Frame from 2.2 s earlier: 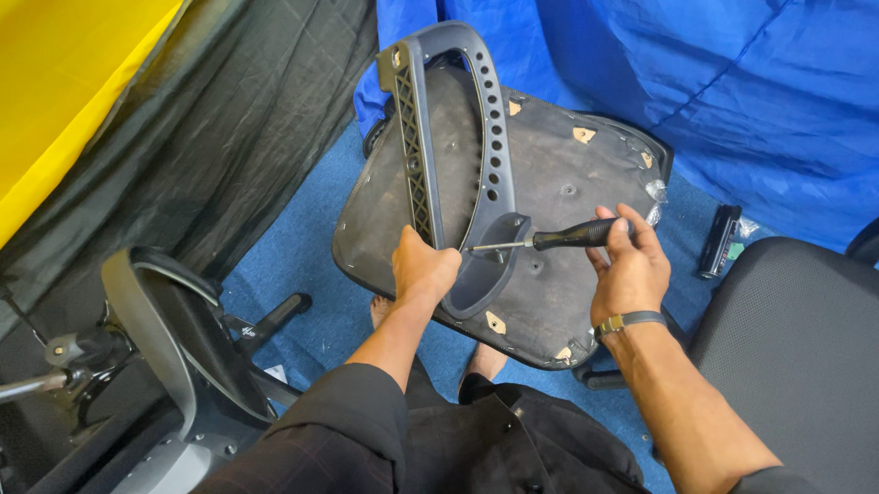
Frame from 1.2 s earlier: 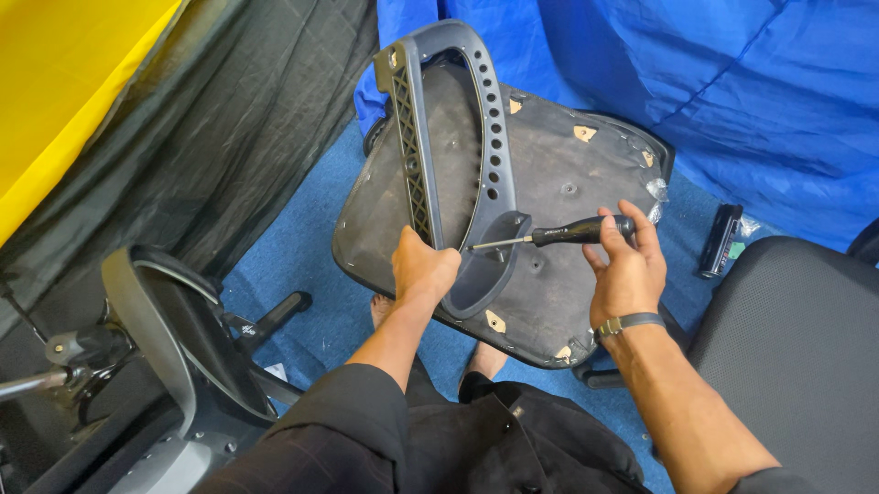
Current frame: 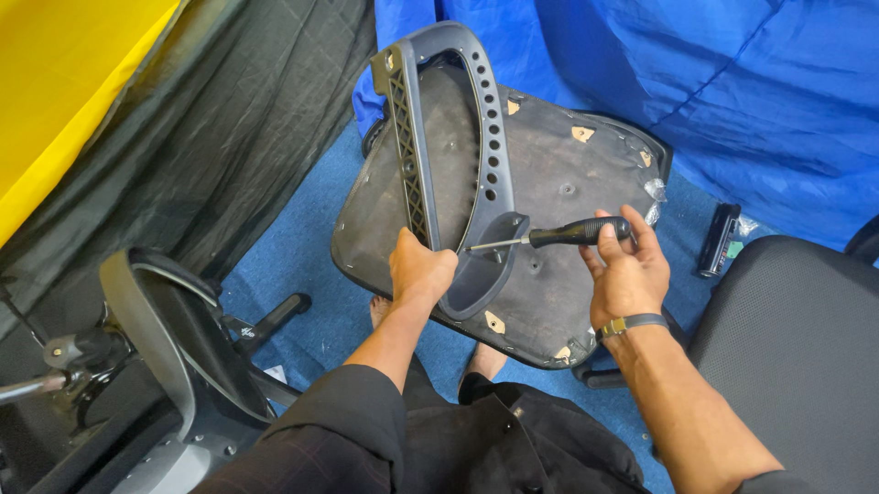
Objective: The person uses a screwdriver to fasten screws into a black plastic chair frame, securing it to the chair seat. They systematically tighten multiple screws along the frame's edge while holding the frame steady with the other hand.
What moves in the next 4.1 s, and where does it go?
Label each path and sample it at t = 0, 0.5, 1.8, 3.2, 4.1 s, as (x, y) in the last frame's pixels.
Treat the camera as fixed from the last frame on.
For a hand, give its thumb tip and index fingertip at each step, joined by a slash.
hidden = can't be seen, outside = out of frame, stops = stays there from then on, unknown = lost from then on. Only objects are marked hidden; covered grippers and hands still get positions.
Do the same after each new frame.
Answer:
black-handled screwdriver: (551, 236) (548, 240) (549, 235) (551, 236) (534, 248)
left hand: (441, 258)/(421, 243) (439, 258)/(418, 242) (449, 188)/(411, 177) (445, 195)/(408, 198) (435, 202)/(399, 200)
right hand: (608, 225)/(623, 203) (607, 229)/(615, 202) (608, 225)/(615, 206) (603, 229)/(613, 199) (580, 246)/(598, 224)

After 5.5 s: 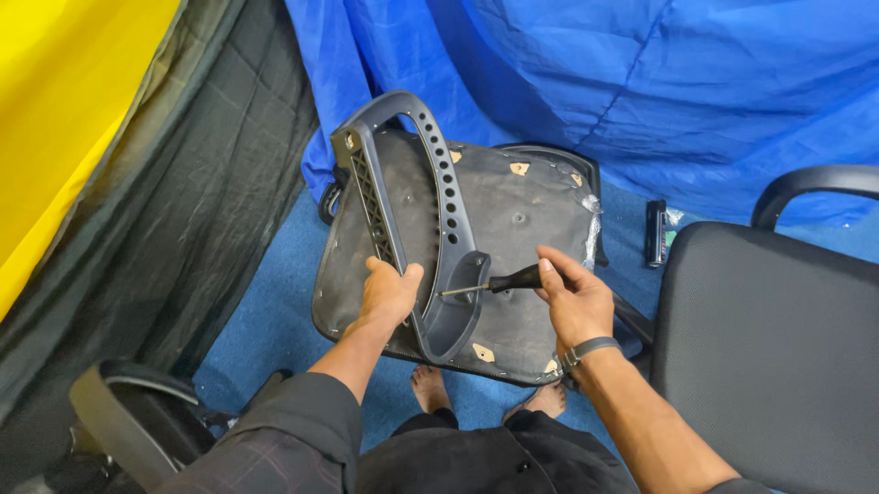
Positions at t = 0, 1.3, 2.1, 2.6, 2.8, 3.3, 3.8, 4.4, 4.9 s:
black-handled screwdriver: (505, 283) (507, 266) (507, 263) (506, 264) (506, 266) (505, 266) (507, 265) stops
right hand: (542, 264)/(541, 249) (548, 251)/(556, 227) (548, 245)/(555, 224) (548, 252)/(553, 222) (541, 249)/(548, 232) (540, 251)/(550, 231) (546, 250)/(557, 225) (552, 251)/(557, 237) (551, 255)/(562, 236)

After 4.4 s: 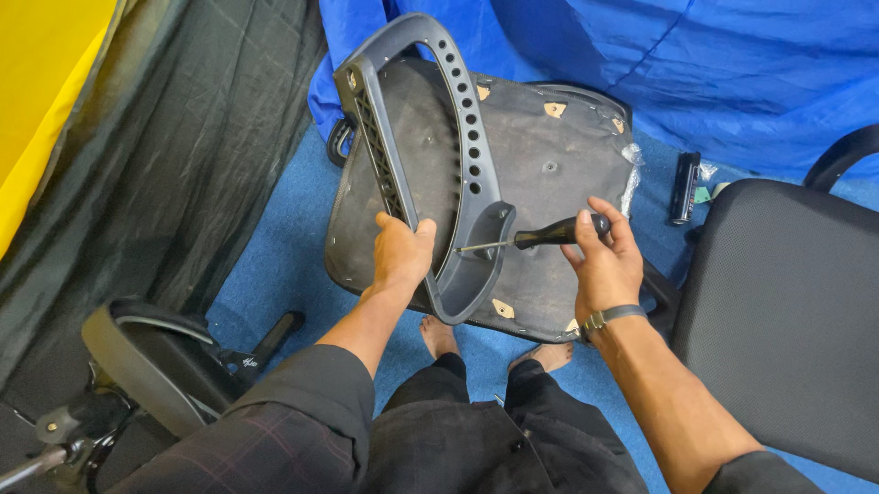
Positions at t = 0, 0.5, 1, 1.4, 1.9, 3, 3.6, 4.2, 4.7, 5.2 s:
black-handled screwdriver: (534, 237) (537, 236) (577, 218) (535, 264) (537, 244) (534, 249) (534, 248) (540, 257) (554, 275) (609, 299)
right hand: (583, 219)/(590, 203) (582, 224)/(596, 203) (634, 183)/(654, 164) (484, 214)/(479, 207) (460, 250)/(457, 242) (457, 251)/(459, 247) (457, 252)/(460, 247) (461, 251)/(461, 242) (507, 220)/(509, 216) (600, 247)/(610, 244)

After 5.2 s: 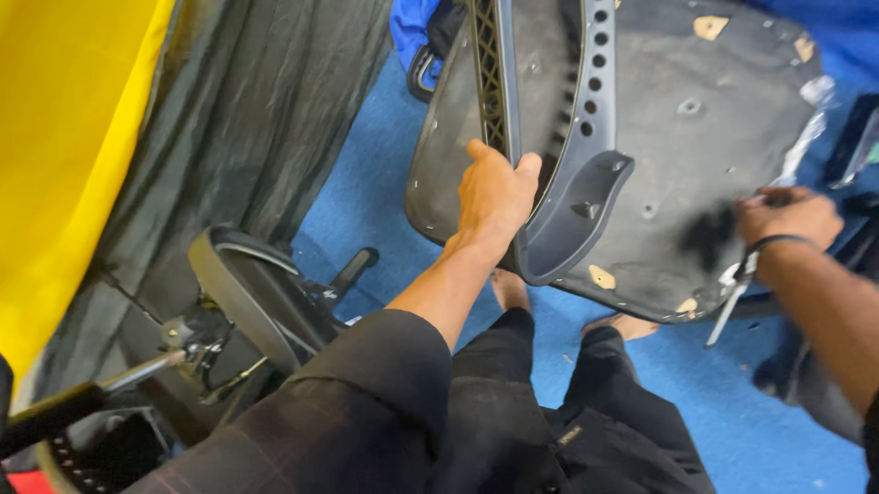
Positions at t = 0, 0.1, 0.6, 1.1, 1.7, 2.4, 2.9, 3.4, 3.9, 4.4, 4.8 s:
black-handled screwdriver: (746, 269) (748, 257) (743, 250) (720, 249) (687, 224) (663, 263) (635, 271) (654, 271) (687, 245) (718, 149) (708, 177)
black plastic chair armrest frame: (549, 110) (547, 113) (549, 134) (544, 135) (547, 132) (545, 117) (536, 138) (540, 143) (543, 130) (566, 130) (574, 129)
left hand: (534, 155)/(478, 149) (528, 159)/(475, 152) (532, 164)/(485, 156) (527, 166)/(484, 157) (531, 163)/(487, 155) (521, 165)/(470, 148) (502, 126)/(467, 118) (458, 31)/(474, 86) (469, 99)/(477, 103) (501, 94)/(519, 86) (506, 101)/(517, 91)
right hand: (747, 201)/(763, 197) (744, 187)/(757, 191) (721, 157)/(728, 167) (700, 171)/(714, 176) (654, 161)/(665, 159) (598, 184)/(617, 210) (590, 210)/(597, 210) (604, 217)/(616, 210) (681, 190)/(695, 167) (791, 127)/(823, 131) (777, 172)/(799, 176)

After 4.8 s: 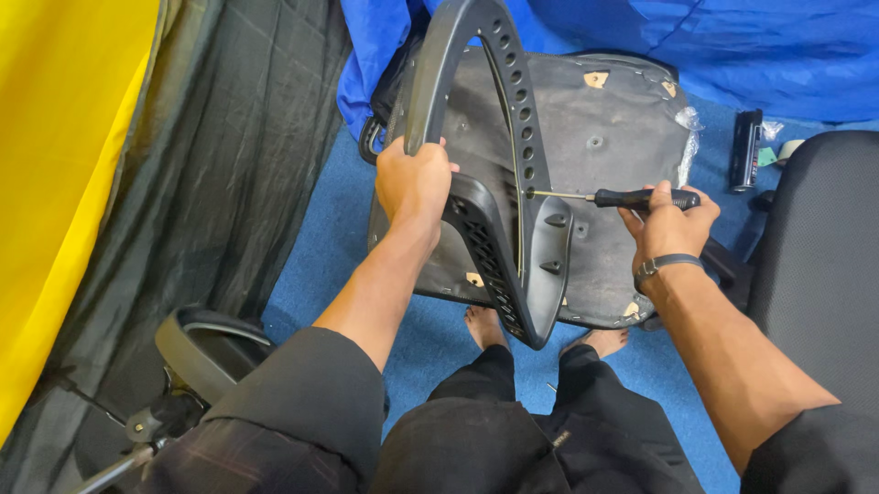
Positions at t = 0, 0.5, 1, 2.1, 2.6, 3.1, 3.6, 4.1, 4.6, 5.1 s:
black plastic chair armrest frame: (489, 167) (491, 168) (494, 173) (491, 185) stops
left hand: (429, 150)/(438, 143) (431, 147)/(438, 147) (434, 154)/(442, 153) (434, 167)/(427, 157) (430, 163)/(423, 145) (431, 164)/(424, 148) (428, 165)/(423, 151) stops
right hand: (663, 188)/(681, 189) (662, 189)/(679, 193) (665, 189)/(683, 197) (651, 176)/(681, 195) (650, 191)/(678, 186) (651, 184)/(672, 199) (656, 194)/(671, 203) (654, 199)/(684, 183) (658, 201)/(683, 186) (665, 190)/(688, 166)

